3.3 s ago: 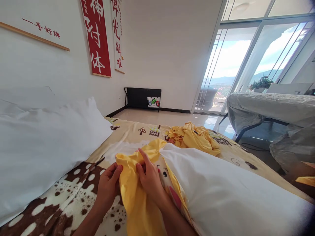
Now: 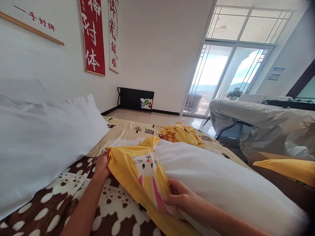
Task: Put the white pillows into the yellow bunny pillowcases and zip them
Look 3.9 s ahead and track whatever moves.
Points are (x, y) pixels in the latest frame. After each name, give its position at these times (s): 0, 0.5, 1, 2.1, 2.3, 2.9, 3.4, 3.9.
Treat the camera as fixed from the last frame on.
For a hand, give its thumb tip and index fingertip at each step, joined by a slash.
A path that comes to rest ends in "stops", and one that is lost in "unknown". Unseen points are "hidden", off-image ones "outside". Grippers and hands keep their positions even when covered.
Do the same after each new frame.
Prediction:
yellow bunny pillowcase: (148, 182) (152, 185) (151, 187) (149, 181) (150, 180) (151, 182) (150, 184) (153, 178)
right hand: (163, 203)/(158, 195) (181, 189)/(172, 179) (159, 175)/(159, 170) (155, 150)/(158, 152) (162, 147)/(164, 148) (155, 166)/(156, 166) (182, 209)/(182, 207) (180, 180)/(177, 174)

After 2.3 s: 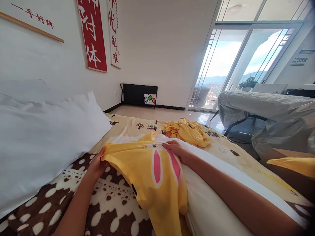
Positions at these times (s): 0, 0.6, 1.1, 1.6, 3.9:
yellow bunny pillowcase: (150, 178) (150, 181) (150, 183) (152, 177) (146, 171)
white pillow: (219, 191) (219, 191) (219, 191) (219, 191) (262, 188)
left hand: (105, 147)/(109, 149) (131, 155)/(128, 157) (119, 151)/(121, 149) (118, 158)/(123, 156) (164, 181)/(160, 175)
right hand: (163, 144)/(164, 146) (153, 165)/(155, 165) (182, 213)/(183, 210) (179, 183)/(177, 175) (211, 114)/(216, 118)

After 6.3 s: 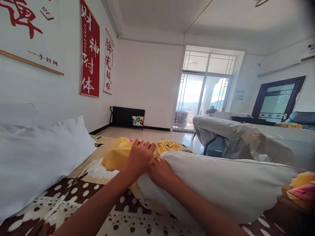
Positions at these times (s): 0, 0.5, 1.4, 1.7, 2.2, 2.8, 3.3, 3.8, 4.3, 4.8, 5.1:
yellow bunny pillowcase: (123, 159) (135, 162) (127, 182) (133, 161) (149, 153) (141, 113) (92, 160) (93, 158) (100, 173) (97, 174) (100, 179)
white pillow: (217, 188) (222, 190) (213, 204) (213, 204) (200, 194) (201, 181) (168, 184) (161, 183) (164, 183) (158, 182) (169, 185)
left hand: (149, 150)/(151, 150) (155, 176)/(159, 173) (158, 209)/(164, 201) (158, 188)/(161, 172) (148, 164)/(152, 164) (152, 124)/(156, 135) (130, 146)/(132, 146) (127, 146)/(128, 147) (148, 162)/(151, 160) (139, 166)/(143, 162) (155, 188)/(158, 188)
right hand: (148, 165)/(142, 162) (149, 164)/(142, 156) (147, 163)/(143, 164) (156, 136)/(156, 138) (173, 140)/(177, 147) (180, 154)/(182, 122) (140, 159)/(140, 140) (130, 180)/(127, 162) (128, 176)/(123, 172) (148, 168)/(140, 164) (134, 141)/(132, 133)

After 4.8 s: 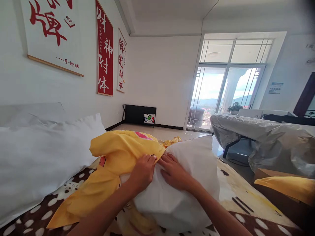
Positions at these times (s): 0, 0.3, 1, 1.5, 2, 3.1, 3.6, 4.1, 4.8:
yellow bunny pillowcase: (114, 167) (117, 172) (127, 174) (136, 173) (151, 142) (176, 158) (180, 160) (184, 162) (185, 163)
white pillow: (175, 182) (188, 187) (185, 192) (192, 201) (231, 163) (223, 165) (226, 166) (229, 168) (229, 168)
left hand: (153, 163)/(158, 160) (171, 188)/(174, 188) (105, 157)/(109, 156) (108, 155)/(107, 159) (122, 133)/(121, 133) (164, 173)/(167, 163) unknown
right hand: (163, 167)/(154, 161) (149, 138)/(147, 130) (157, 130)/(162, 139) (168, 163)/(166, 156) (195, 125)/(203, 126) (178, 153)/(174, 153) (187, 163)/(185, 161) (159, 167)/(157, 159) (163, 168)/(158, 164)

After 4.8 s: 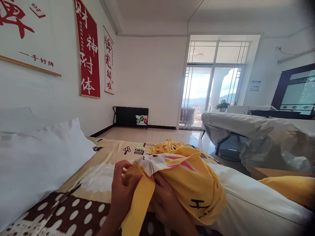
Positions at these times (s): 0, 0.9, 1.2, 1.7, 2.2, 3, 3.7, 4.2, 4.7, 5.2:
yellow bunny pillowcase: (177, 184) (177, 181) (173, 178) (179, 192) (182, 194) (186, 193) (163, 189) (137, 196) (136, 206) (129, 192)
white pillow: (244, 202) (244, 202) (244, 202) (244, 202) (244, 202) (244, 202) (244, 202) outside outside outside
left hand: (136, 171)/(132, 170) (130, 171)/(131, 173) (124, 166)/(123, 170) (136, 181)/(137, 189) (133, 198)/(132, 206) (141, 203)/(146, 186) (122, 174)/(119, 172) (89, 169)/(88, 166) (102, 171)/(93, 169) (94, 174)/(105, 170)
right hand: (147, 196)/(139, 189) (155, 179)/(154, 174) (159, 175)/(159, 167) (147, 195)/(143, 184) unknown

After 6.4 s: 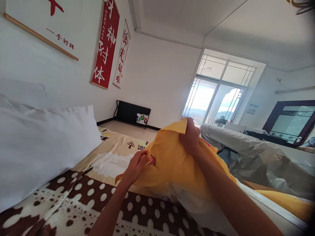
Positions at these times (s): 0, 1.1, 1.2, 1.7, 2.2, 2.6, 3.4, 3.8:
yellow bunny pillowcase: (175, 164) (177, 168) (178, 168) (176, 170) (175, 163) (171, 162) (176, 168) (178, 169)
white pillow: (221, 206) (220, 212) (221, 212) (237, 207) stops
left hand: (144, 154)/(149, 152) (159, 171)/(160, 166) (158, 172)/(159, 164) (147, 158)/(146, 160) (145, 159)/(145, 161) (142, 159)/(143, 157) (146, 165)/(147, 163) (147, 163)/(150, 163)
right hand: (182, 126)/(181, 123) (186, 127)/(184, 124) (182, 129)/(182, 126) (170, 161)/(167, 159) (153, 163)/(151, 161) (146, 159)/(145, 161) (146, 162)/(147, 164) (147, 160)/(145, 160)

